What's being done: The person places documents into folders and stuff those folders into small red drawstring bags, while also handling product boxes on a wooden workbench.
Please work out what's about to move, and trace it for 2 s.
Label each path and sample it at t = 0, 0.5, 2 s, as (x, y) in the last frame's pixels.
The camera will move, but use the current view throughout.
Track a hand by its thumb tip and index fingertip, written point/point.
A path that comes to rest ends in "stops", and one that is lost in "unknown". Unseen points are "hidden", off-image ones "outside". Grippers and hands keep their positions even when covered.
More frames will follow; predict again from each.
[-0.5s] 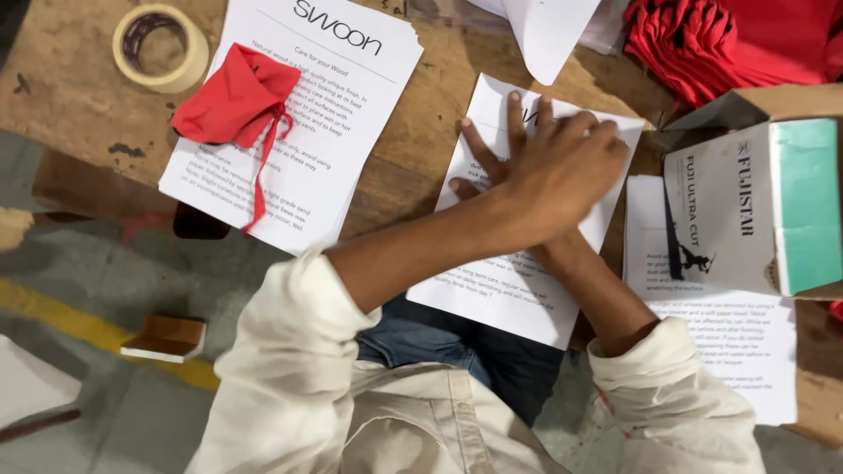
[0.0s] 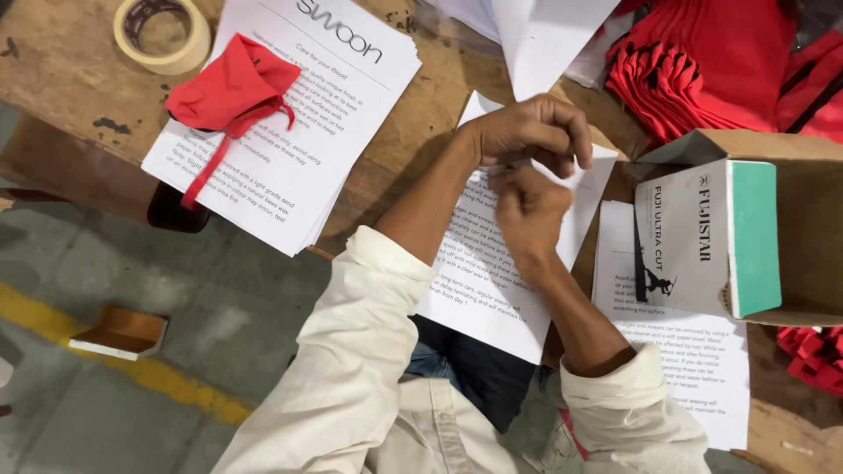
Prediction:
folded white paper sheet: (545, 37) (545, 37) (545, 8)
left hand: (571, 160)/(580, 164) (584, 98)/(594, 88) (506, 9)/outside
right hand: (507, 190)/(495, 184) (613, 93)/(619, 85) (581, 59)/(584, 34)

